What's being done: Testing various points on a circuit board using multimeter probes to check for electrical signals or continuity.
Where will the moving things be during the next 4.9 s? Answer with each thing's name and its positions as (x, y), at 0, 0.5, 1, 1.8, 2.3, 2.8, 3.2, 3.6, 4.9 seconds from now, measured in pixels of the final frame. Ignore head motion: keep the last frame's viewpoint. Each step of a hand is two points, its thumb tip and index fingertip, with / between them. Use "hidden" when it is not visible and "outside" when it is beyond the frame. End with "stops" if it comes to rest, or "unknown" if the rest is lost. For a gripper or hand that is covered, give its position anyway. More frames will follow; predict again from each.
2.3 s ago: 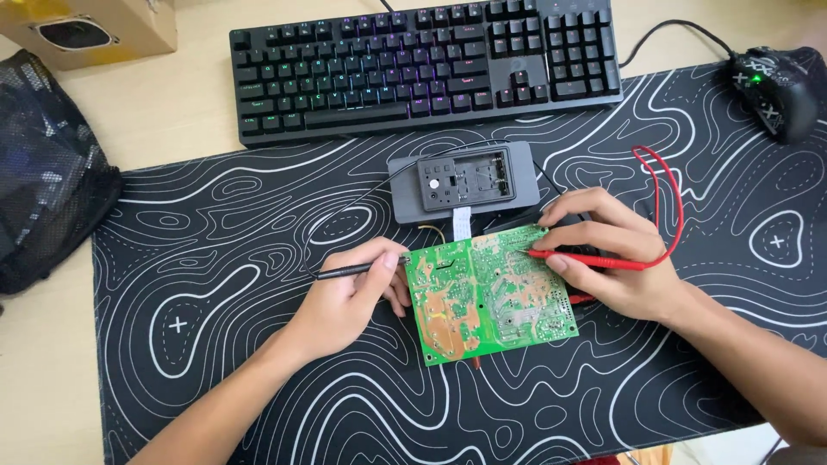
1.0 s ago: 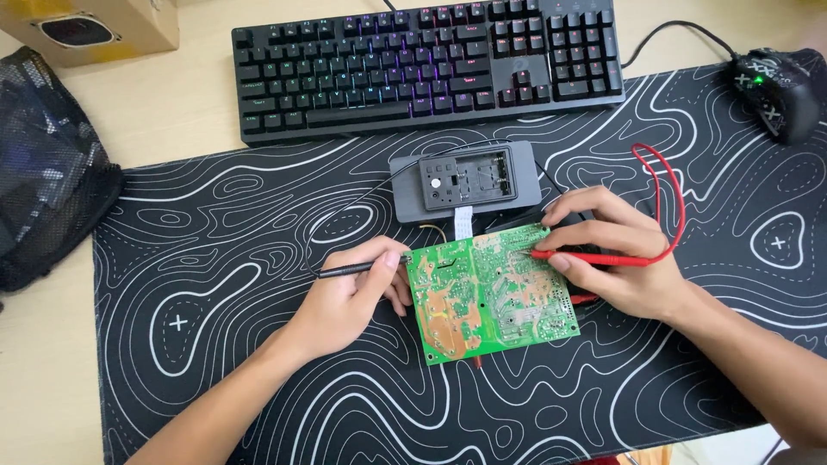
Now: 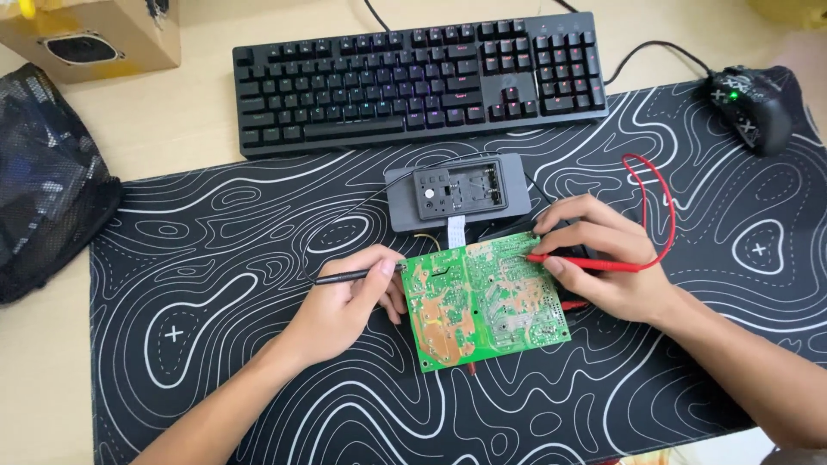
left hand: (391, 262)/(419, 272) (392, 262)/(422, 271) (392, 262)/(420, 272) (393, 261)/(419, 274) (393, 261)/(419, 274) (391, 260)/(419, 275) (391, 260)/(419, 275) (391, 262)/(417, 269) (386, 269)/(406, 283)

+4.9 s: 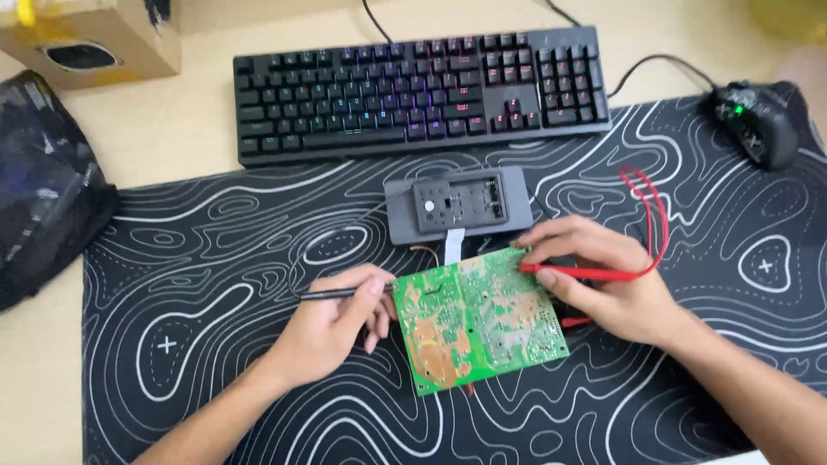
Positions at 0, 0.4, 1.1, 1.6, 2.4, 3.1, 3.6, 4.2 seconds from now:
red multimeter probe: (579, 273) (577, 279) (571, 291) (575, 284) (572, 276) (579, 276) (588, 271) (586, 278)
right hand: (538, 275)/(526, 263) (540, 282)/(523, 274) (534, 287)/(521, 280) (536, 280)/(524, 279) (535, 274)/(523, 270) (541, 271)/(530, 270) stops

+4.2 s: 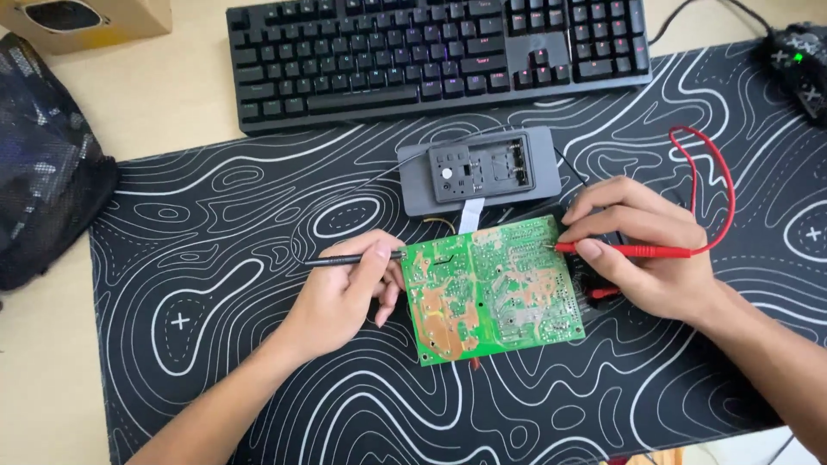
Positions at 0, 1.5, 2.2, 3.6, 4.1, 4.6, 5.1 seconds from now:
red multimeter probe: (623, 249) (616, 251) (594, 260) (606, 249) (598, 257) (593, 249) (598, 244)
left hand: (389, 244)/(407, 276) (389, 248)/(408, 273) (392, 247)/(409, 271) (389, 250)/(403, 262) (388, 251)/(407, 267) (390, 249)/(407, 274) (384, 250)/(419, 263)
right hand: (580, 241)/(564, 239) (574, 251)/(585, 237) (592, 263)/(566, 256) (600, 243)/(586, 234) (598, 260)/(583, 249) (593, 248)/(569, 238) (595, 240)/(570, 237)

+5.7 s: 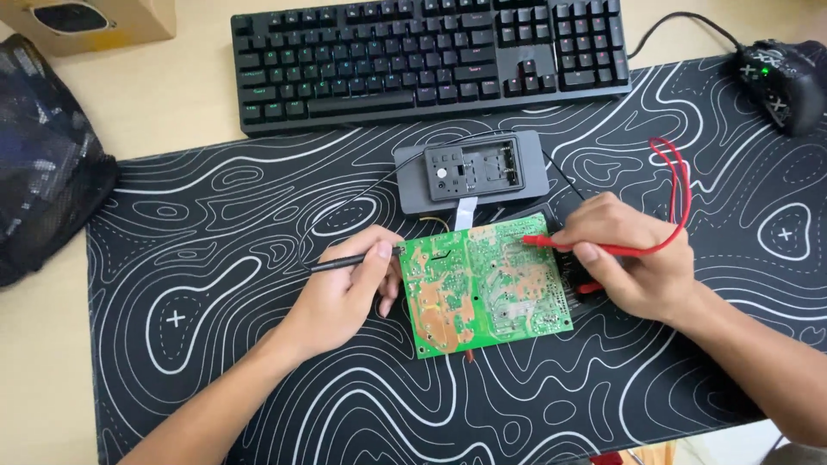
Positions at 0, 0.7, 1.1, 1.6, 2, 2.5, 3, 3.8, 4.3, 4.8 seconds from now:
red multimeter probe: (581, 247) (590, 246) (587, 246) (593, 237) (597, 237) (573, 246) (591, 245) (587, 268) (592, 262) (600, 260)
right hand: (579, 243)/(560, 240) (580, 248)/(564, 234) (566, 242)/(561, 239) (574, 226)/(567, 234) (580, 226)/(568, 231) (549, 245)/(538, 241) (558, 253)/(556, 240) (551, 263)/(553, 255) (558, 257)/(561, 252) (566, 253)/(567, 248)

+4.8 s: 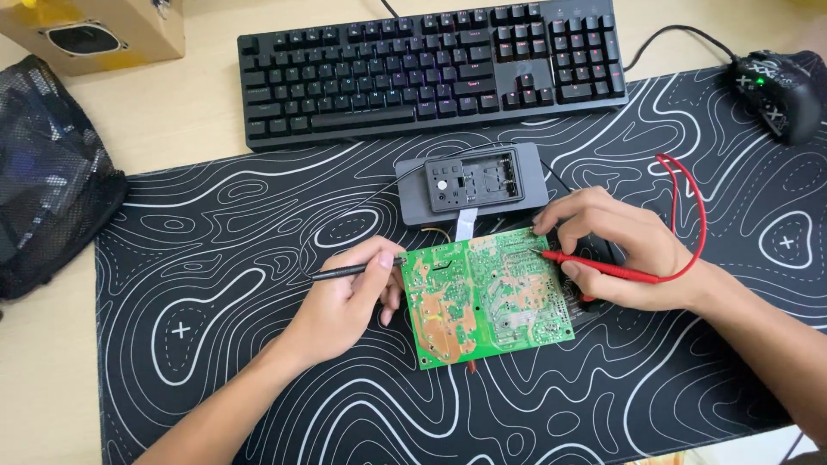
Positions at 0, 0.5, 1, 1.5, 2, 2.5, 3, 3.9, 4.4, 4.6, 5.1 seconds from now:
red multimeter probe: (601, 267) (601, 262) (607, 260) (613, 265) (603, 265) (613, 271) (607, 285) (595, 289) stops
right hand: (567, 261)/(568, 256) (563, 264)/(566, 252) (570, 259)/(554, 252) (571, 265)/(554, 258) (565, 263)/(552, 257) (573, 268)/(562, 268) (565, 287)/(553, 286) (556, 292)/(539, 285) (553, 297)/(536, 290) (554, 291)/(538, 284) (554, 298)/(537, 291)

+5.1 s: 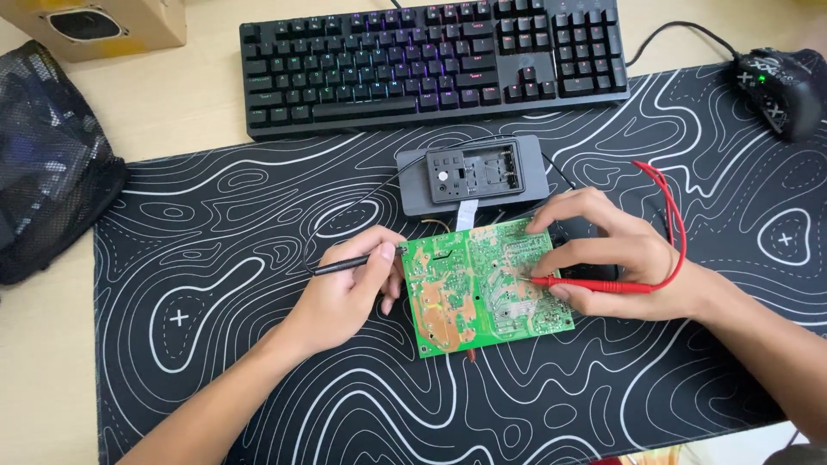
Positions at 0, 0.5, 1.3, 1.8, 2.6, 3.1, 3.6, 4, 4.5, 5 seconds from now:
right hand: (554, 289)/(537, 282) (553, 290)/(534, 281) (553, 287)/(538, 282) (558, 275)/(546, 276) (551, 284)/(535, 275) (553, 282)/(539, 277) (557, 269)/(543, 264) stops

